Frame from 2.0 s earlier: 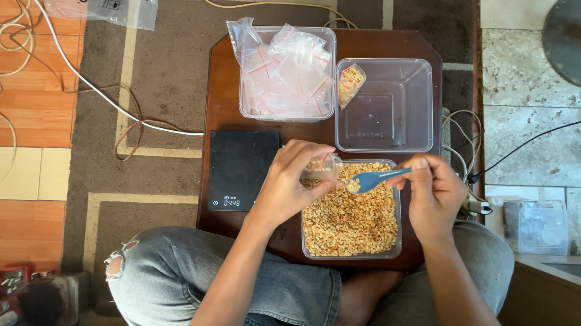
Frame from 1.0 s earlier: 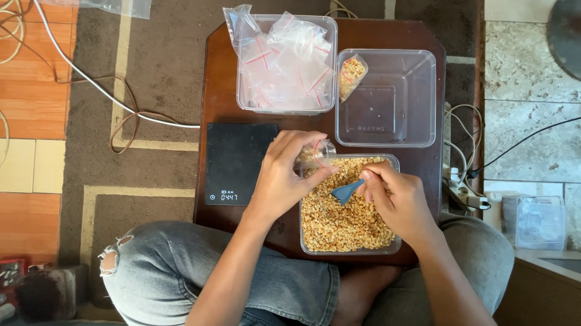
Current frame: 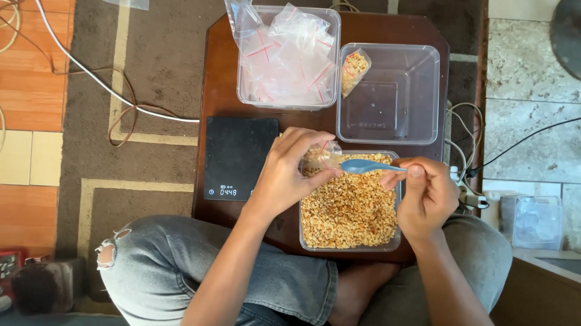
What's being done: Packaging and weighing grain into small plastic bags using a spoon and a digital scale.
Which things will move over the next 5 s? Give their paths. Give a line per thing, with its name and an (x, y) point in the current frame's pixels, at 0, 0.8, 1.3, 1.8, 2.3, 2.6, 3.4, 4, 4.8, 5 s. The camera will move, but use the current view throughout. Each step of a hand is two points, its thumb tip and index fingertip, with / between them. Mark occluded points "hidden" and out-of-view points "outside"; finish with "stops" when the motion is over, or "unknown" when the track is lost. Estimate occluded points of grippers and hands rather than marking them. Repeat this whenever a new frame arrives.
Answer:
blue plastic spoon: (372, 166) (351, 188) (375, 174) (382, 162) (347, 191) (350, 187) (367, 163) (346, 188) (385, 164) (369, 166)
small clear zip bag with grain: (320, 158) (318, 157) (321, 158) (316, 157) (284, 143) (300, 140) (326, 161) (292, 137) (317, 154) (324, 161)
left hand: (338, 173)/(334, 139) (338, 171)/(332, 137) (337, 175)/(335, 141) (339, 169)/(331, 135) (277, 138)/(290, 110) (320, 156)/(304, 113) (344, 175)/(342, 142) (304, 148)/(300, 115) (343, 178)/(330, 133) (347, 181)/(340, 143)
right hand: (416, 164)/(402, 164) (371, 168)/(364, 176) (414, 154)/(402, 163) (431, 170)/(417, 170) (366, 172)/(358, 177) (370, 170)/(361, 173) (402, 171)/(395, 174) (361, 173)/(356, 178) (433, 155)/(419, 160) (411, 180)/(397, 185)

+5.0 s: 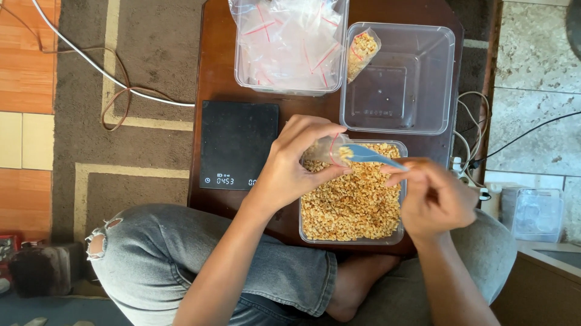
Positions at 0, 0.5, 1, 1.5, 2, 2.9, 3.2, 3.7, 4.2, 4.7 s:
blue plastic spoon: (374, 157) (403, 151) (350, 178) (354, 178) (394, 156) (351, 181) (351, 182) (384, 166) (374, 153) (345, 184)
small clear zip bag with grain: (327, 150) (321, 147) (302, 128) (307, 129) (329, 144) (293, 128) (291, 132) (315, 144) (325, 152) (294, 121)
left hand: (351, 173)/(345, 132) (346, 162)/(338, 125) (312, 134)/(316, 101) (318, 142)/(319, 107) (350, 167)/(342, 127) (282, 128)/(307, 100) (268, 126)/(299, 100) (346, 170)/(328, 123) (351, 176)/(343, 132) (287, 128)/(303, 89)
right hand: (419, 173)/(403, 177) (451, 151)/(442, 146) (365, 167)/(358, 163) (373, 165)/(365, 159) (429, 143)/(426, 140) (365, 168)/(357, 163) (365, 168)/(357, 166) (413, 149)/(407, 144) (418, 181)/(413, 173) (359, 178)/(349, 172)

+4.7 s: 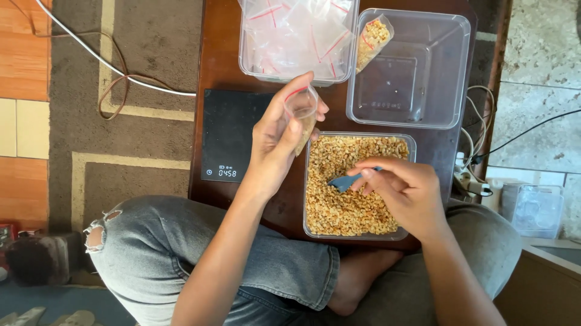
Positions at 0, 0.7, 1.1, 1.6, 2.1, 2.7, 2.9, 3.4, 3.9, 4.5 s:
blue plastic spoon: (352, 179) (407, 157) (376, 155) (359, 173) (380, 170) (381, 150) (403, 148) (369, 173) (402, 165) (412, 159)
small clear zip bag with grain: (302, 113) (334, 139) (339, 145) (289, 123) (312, 122) (337, 144) (321, 131) (304, 115) (332, 140) (339, 147)
left hand: (296, 121)/(312, 80) (358, 164)/(350, 114) (363, 173)/(359, 124) (261, 117)/(297, 83) (325, 143)/(323, 97) (362, 174)/(353, 124) (340, 145)/(337, 107) (307, 127)/(316, 93) (362, 170)/(343, 120) (366, 174)/(356, 129)
right hand: (366, 173)/(356, 167) (442, 143)/(438, 138) (412, 186)/(407, 169) (371, 164)/(363, 160) (403, 148)/(398, 142) (414, 185)/(417, 169) (444, 150)/(435, 142) (386, 155)/(380, 150) (438, 146)/(434, 141) (459, 148)/(449, 143)

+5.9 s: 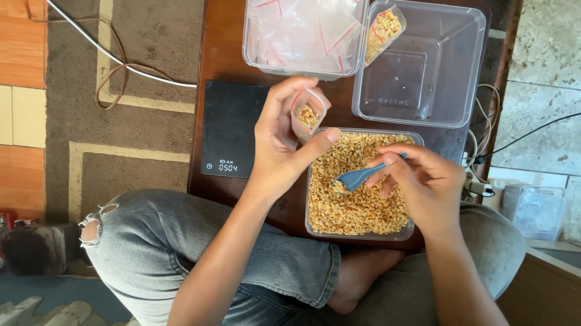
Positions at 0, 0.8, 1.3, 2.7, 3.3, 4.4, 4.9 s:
blue plastic spoon: (364, 174) (388, 151) (372, 168) (415, 154) (383, 167) (431, 162) (401, 167)
small clear zip bag with grain: (308, 115) (345, 143) (294, 114) (347, 140) (320, 129) (358, 159) (323, 135)
left hand: (336, 130)/(314, 84) (375, 166)/(367, 123) (278, 111)/(304, 79) (372, 168)/(366, 116) (317, 140)/(336, 114) (382, 192)/(382, 141) (316, 144)/(348, 114)
right hand: (386, 158)/(379, 151) (419, 191)/(419, 172) (390, 157)/(383, 152) (462, 178)/(457, 158) (414, 156)/(404, 153) (490, 166)/(474, 155) (441, 150)/(432, 145)

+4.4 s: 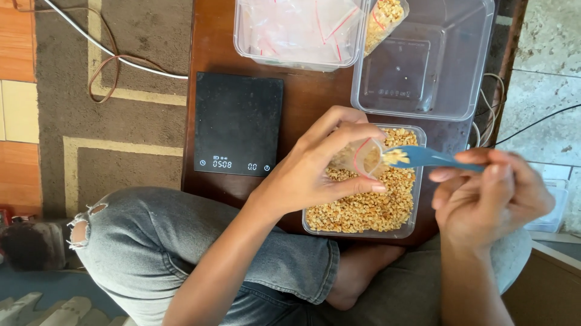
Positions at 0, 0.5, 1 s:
blue plastic spoon: (434, 158) (402, 163) (389, 142)
small clear zip bag with grain: (357, 157) (319, 133) (351, 159)
left hand: (382, 191)/(382, 137) (310, 142)/(346, 110) (358, 204)/(371, 119)
right hand: (496, 162)/(479, 151) (444, 145)/(435, 139) (380, 213)/(398, 179)

